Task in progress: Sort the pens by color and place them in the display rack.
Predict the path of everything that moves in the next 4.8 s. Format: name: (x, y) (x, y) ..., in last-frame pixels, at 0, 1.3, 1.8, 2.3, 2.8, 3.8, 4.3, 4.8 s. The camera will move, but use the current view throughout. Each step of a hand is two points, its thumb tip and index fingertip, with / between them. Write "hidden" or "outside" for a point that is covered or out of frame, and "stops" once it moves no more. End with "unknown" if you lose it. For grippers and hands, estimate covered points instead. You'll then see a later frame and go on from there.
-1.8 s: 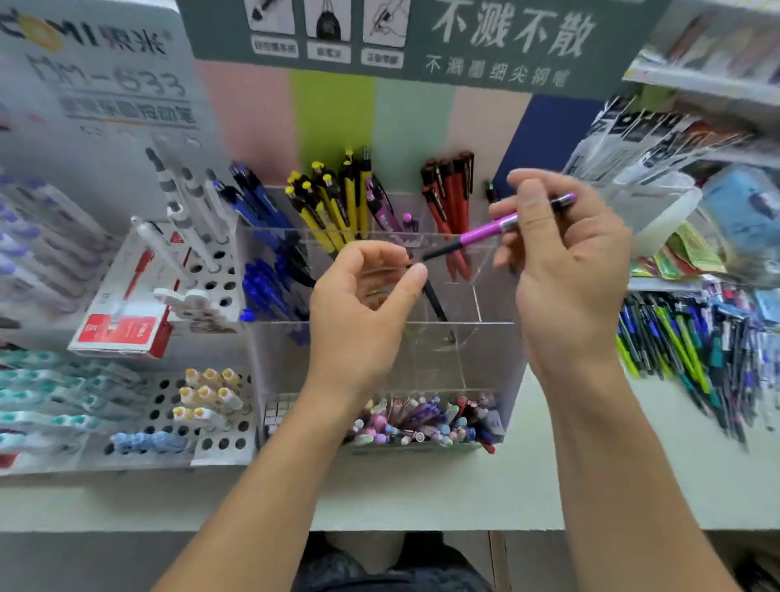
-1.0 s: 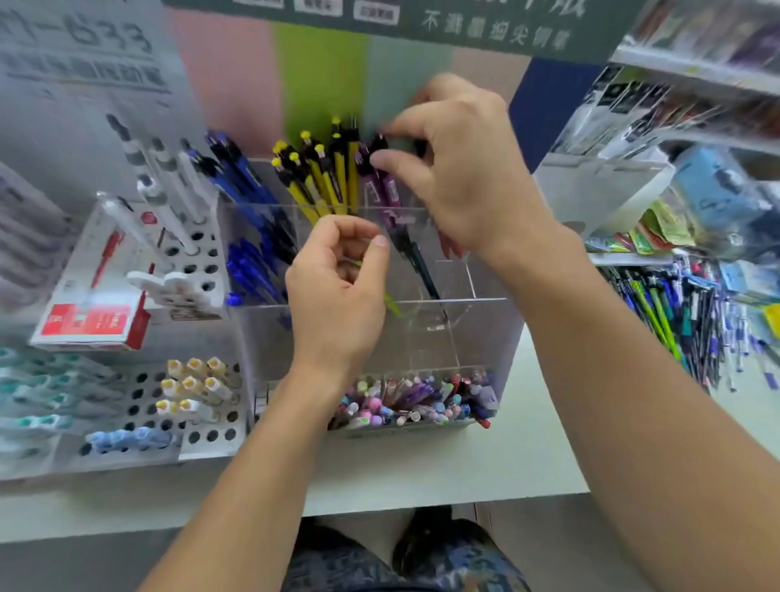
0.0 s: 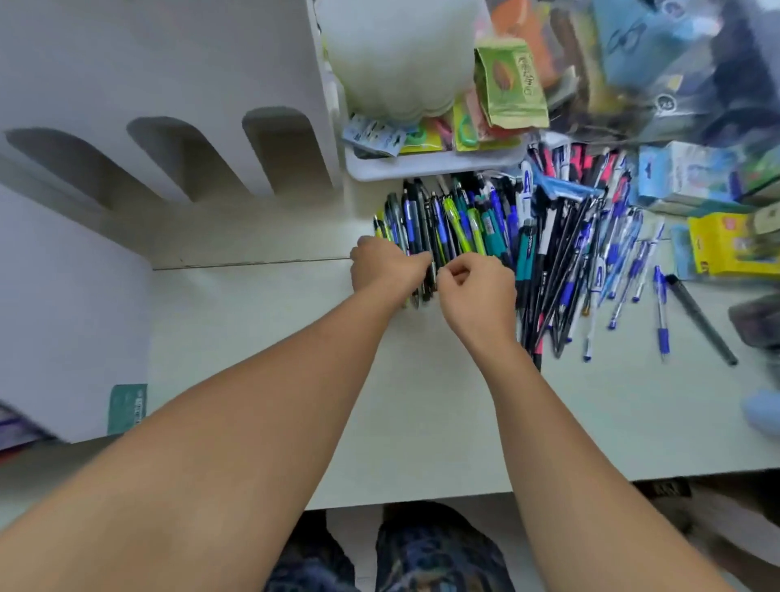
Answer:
yellow and black click pen: (380, 229) hidden hidden hidden hidden outside outside outside
left hand: (432, 252)/(395, 261) outside outside outside outside outside outside outside
right hand: (449, 268)/(442, 279) outside outside outside outside outside outside outside

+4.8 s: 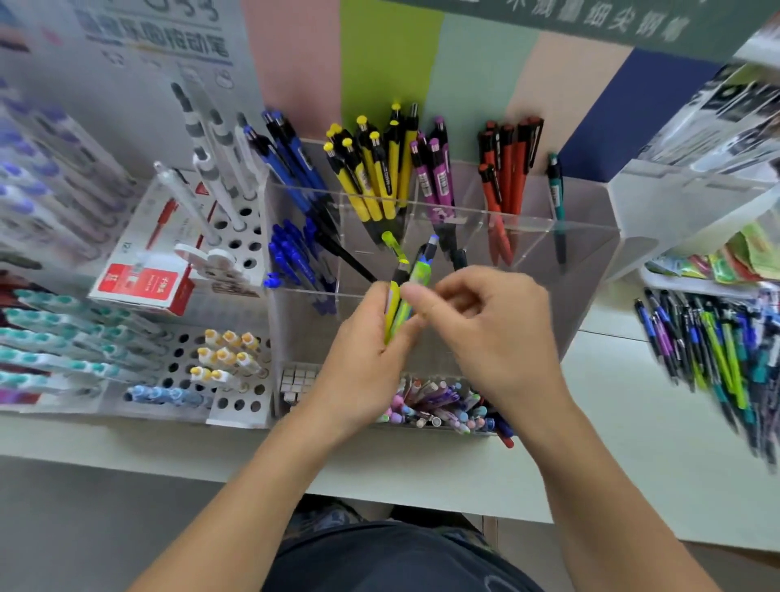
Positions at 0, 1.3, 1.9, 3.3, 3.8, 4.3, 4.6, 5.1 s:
yellow and black click pen: (394, 303) (377, 300) (406, 125) hidden hidden hidden hidden hidden
lime green pen: (408, 299) hidden (419, 276) (419, 276) (419, 276) hidden hidden hidden
blue click pen: (425, 259) (364, 271) (324, 274) (289, 168) hidden hidden hidden hidden
blue click pen: hidden hidden hidden hidden hidden (666, 325) (662, 308) (662, 340)
purple click pen: hidden hidden hidden hidden hidden (673, 333) (667, 342) (656, 359)
left hand: (421, 309)/(416, 316) (394, 296)/(381, 282) (332, 282)/(359, 284) (299, 231)/(313, 224) (730, 403)/(733, 412) (699, 341)/(648, 339) (682, 328)/(645, 326) (669, 359)/(670, 366)
right hand: (404, 284)/(428, 309) (379, 253)/(388, 290) (423, 74)/(442, 16) (277, 134)/(267, 85) (736, 329)/(714, 353) (748, 370)/(762, 387) (736, 379)/(743, 394) (702, 377)/(708, 391)

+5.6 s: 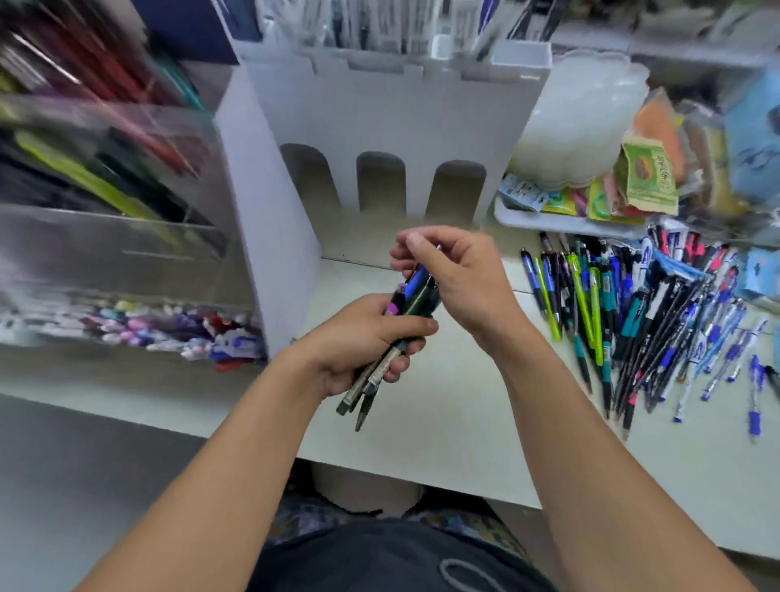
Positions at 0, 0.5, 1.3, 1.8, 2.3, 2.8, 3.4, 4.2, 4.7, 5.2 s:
blue click pen: (413, 287) (63, 218) (66, 248) (16, 193) outside outside outside hidden hidden hidden
blue click pen: hidden hidden hidden (19, 224) outside outside outside hidden hidden hidden
purple click pen: (392, 310) (95, 301) (108, 279) (4, 257) outside outside outside outside (33, 222) (33, 226)
purple click pen: hidden hidden hidden (35, 270) hidden hidden hidden hidden (21, 230) (21, 233)
dark green capped pen: (372, 372) (101, 241) hidden hidden outside outside outside outside (4, 130) (112, 171)
dark blue-gray capped pen: (390, 354) (124, 289) hidden hidden outside outside outside hidden hidden (49, 247)
slim black pen: (510, 313) (492, 322) stops
left hand: (439, 329)/(428, 328) (153, 238)/(128, 249) (136, 266)/(131, 247) (61, 299)/(53, 268) outside outside outside outside (52, 229)/(52, 225) (37, 226)/(66, 215)
right hand: (419, 239)/(403, 243) (103, 223)/(175, 193) (30, 221)/(36, 209) (46, 142)/(25, 158) outside outside outside outside (8, 61)/outside (96, 152)/(119, 141)

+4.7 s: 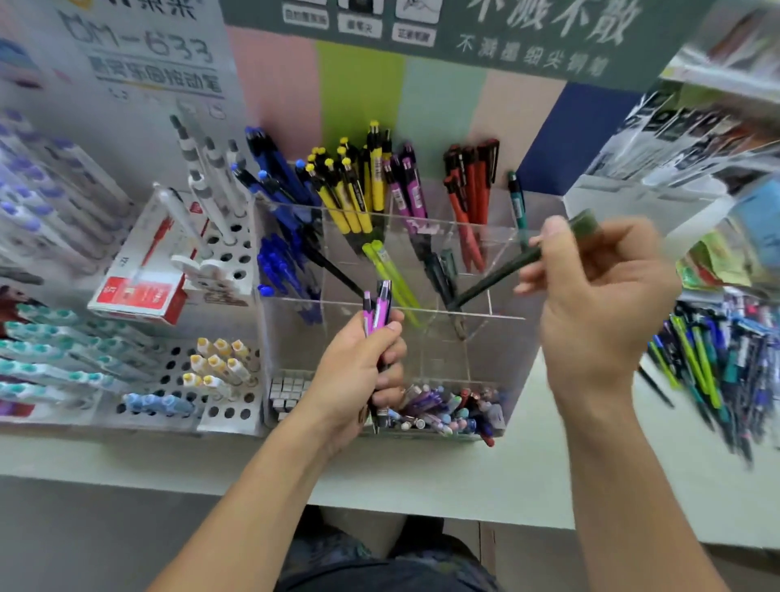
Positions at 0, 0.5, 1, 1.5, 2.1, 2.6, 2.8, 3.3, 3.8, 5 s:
purple click pen: (381, 317) (397, 323) (446, 322) (410, 328) (401, 339) (456, 326) (559, 220) (408, 166) hidden hidden
purple click pen: (368, 325) (382, 330) (425, 330) (403, 335) (385, 344) (441, 319) (537, 207) hidden hidden hidden
dark green capped pen: (518, 264) (456, 273) hidden hidden hidden hidden hidden hidden hidden hidden
dark blue-gray capped pen: hidden (408, 341) (417, 302) (446, 340) (449, 282) hidden hidden hidden hidden hidden
slim black pen: (656, 387) (656, 387) (656, 387) (656, 387) (656, 387) (656, 387) (656, 387) (656, 387) (656, 387) (649, 331)
left hand: (400, 324)/(406, 321) (415, 325)/(424, 312) (450, 341)/(435, 304) (448, 346)/(432, 341) (415, 356)/(416, 350) (450, 352)/(439, 349) (439, 309)/(432, 289) (384, 227)/(370, 188) (508, 276)/(511, 268) (672, 360)/(655, 367)
right hand: (552, 218)/(568, 241) (455, 259)/(460, 248) (426, 321)/(435, 330) (467, 283)/(452, 291) (455, 270)/(460, 250) (459, 288)/(451, 309) (580, 184)/(566, 197) (380, 153)/(413, 167) (585, 217)/(568, 235) (708, 368)/(704, 371)

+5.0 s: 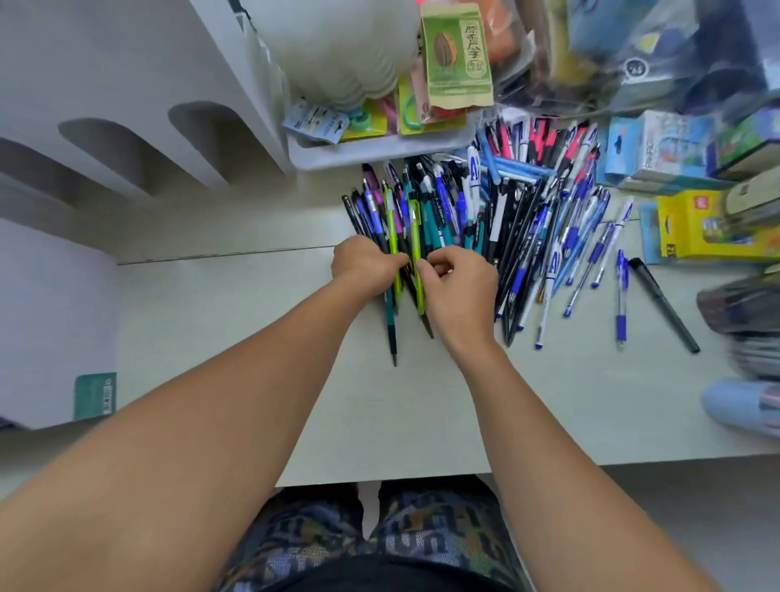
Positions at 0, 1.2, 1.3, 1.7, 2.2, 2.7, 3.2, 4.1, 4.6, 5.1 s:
teal click pen: (390, 317) (166, 369) (139, 373) outside outside outside outside outside stops
blue click pen: (374, 217) (29, 239) outside outside outside outside outside outside hidden hidden
lime green pen: (392, 238) (32, 258) outside outside outside outside outside outside outside outside
bunch of black pens: hidden (52, 268) outside outside outside outside outside outside outside outside
lime green pen: (417, 256) (398, 259) stops
left hand: (406, 252)/(381, 267) (95, 296)/(85, 297) (28, 297)/(21, 301) outside outside outside outside outside outside outside
right hand: (421, 259)/(423, 264) (154, 390)/(158, 419) (122, 390)/(128, 424) outside outside outside outside unknown

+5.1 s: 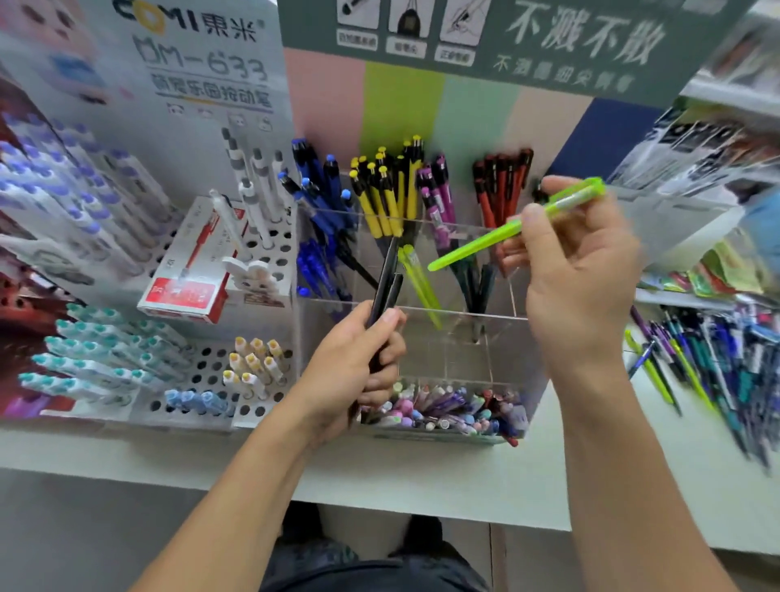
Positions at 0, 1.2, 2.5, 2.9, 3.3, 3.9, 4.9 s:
bunch of black pens: (381, 311) (401, 314) (404, 291) stops
blue click pen: (641, 360) (641, 360) hidden (658, 354) (642, 330) (652, 338) hidden
lime green pen: (650, 369) (650, 369) (650, 369) (650, 369) (655, 386) (649, 381) (631, 419)
dark gray pen: (665, 384) (665, 384) (665, 384) (665, 384) (668, 395) (666, 396) (643, 440)
purple click pen: hidden hidden hidden (687, 350) (672, 335) (684, 344) (658, 368)
lime green pen: (689, 370) (689, 370) (689, 370) (689, 370) (685, 373) (679, 377) (659, 391)
left hand: (397, 310)/(403, 326) (412, 348)/(405, 369) (616, 370)/(615, 387) (689, 364)/(635, 361) (677, 346)/(637, 342) (665, 355)/(662, 362) (666, 376)/(670, 390)
right hand: (529, 206)/(535, 190) (396, 288)/(390, 289) (647, 333)/(637, 343) (741, 391)/(740, 397) (719, 379)/(714, 382) (696, 393)/(694, 397) (667, 396)/(669, 407)

